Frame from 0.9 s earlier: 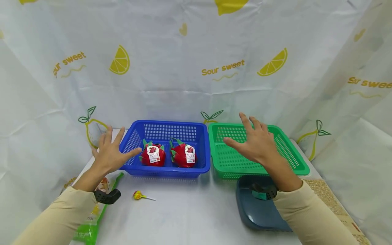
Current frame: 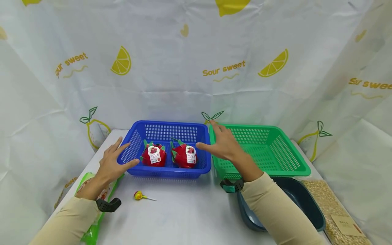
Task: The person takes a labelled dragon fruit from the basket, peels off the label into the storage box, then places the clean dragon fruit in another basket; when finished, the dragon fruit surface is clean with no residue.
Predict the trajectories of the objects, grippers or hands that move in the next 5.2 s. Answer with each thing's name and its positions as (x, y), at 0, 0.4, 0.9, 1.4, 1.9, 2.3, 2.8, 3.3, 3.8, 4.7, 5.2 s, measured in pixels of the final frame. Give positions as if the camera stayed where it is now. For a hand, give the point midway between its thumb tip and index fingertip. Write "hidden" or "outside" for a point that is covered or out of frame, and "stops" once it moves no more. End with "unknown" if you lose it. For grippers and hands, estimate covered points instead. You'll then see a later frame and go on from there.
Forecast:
red dragon fruit with green scales: (184, 156) (184, 156) (184, 156) (184, 157) (183, 155) (184, 151) (188, 146) (194, 170) (193, 197) (193, 209) (191, 209)
white fruit label sticker: (191, 154) (191, 154) (191, 154) (191, 158) (189, 147) (189, 142) (196, 139) (209, 164) (210, 192) (206, 200) (203, 200)
right hand: (209, 132) (196, 136) (187, 141) (188, 146) (188, 151) (189, 146) (193, 142) (201, 165) (202, 194) (200, 204) (199, 205)

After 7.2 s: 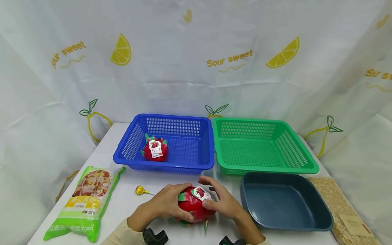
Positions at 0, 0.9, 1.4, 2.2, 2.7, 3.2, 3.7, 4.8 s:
white fruit label sticker: (202, 195) (202, 198) (203, 199) (236, 192) (261, 203) (256, 201) (252, 196) (253, 196)
right hand: (204, 190) (200, 190) (204, 193) (242, 181) (270, 197) (263, 199) (260, 196) (283, 183)

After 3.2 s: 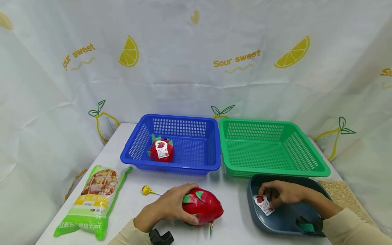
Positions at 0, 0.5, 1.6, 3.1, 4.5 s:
red dragon fruit with green scales: (202, 207) (202, 206) (202, 206) (203, 205) (268, 146)
left hand: (204, 203) (204, 203) (204, 202) (205, 204) (269, 142)
right hand: (271, 202) (268, 199) (292, 186) (324, 169) (324, 169)

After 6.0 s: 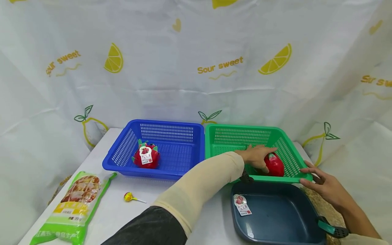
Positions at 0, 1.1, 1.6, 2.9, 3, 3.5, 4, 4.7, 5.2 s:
red dragon fruit with green scales: (274, 165) (265, 164) stops
left hand: (280, 160) (243, 142) (209, 139) (129, 148) (126, 150) (122, 156) stops
right hand: (307, 175) (307, 175) (307, 175) (307, 175) (307, 175) (306, 175) (310, 171) (276, 143) (213, 124)

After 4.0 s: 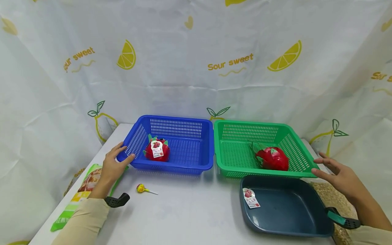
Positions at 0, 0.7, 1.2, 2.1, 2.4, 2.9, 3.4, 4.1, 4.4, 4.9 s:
red dragon fruit with green scales: (157, 150) (157, 150) (157, 150) (157, 150) (157, 150) (157, 150) (157, 151) (160, 148) (164, 142) (181, 154)
white fruit label sticker: (157, 149) (157, 149) (157, 149) (157, 149) (157, 149) (157, 149) (157, 149) (158, 139) (165, 134) (187, 146)
right hand: (319, 166) (287, 137) (226, 118) (171, 128) (166, 134) (158, 142) (157, 145) (161, 139) (167, 133) (188, 145)

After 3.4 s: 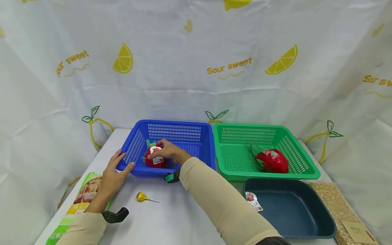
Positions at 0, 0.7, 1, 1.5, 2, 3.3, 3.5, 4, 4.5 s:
red dragon fruit with green scales: (157, 157) (160, 153) (164, 148) (184, 161) (197, 200) (201, 208) stops
white fruit label sticker: (157, 154) (158, 145) (165, 139) (190, 152) (207, 193) (209, 202) stops
left hand: (133, 158) (133, 158) (133, 158) (133, 158) (132, 158) (153, 167) (172, 183) (196, 200) (203, 208)
right hand: (157, 151) (161, 145) (167, 138) (190, 150) (205, 190) (210, 199) stops

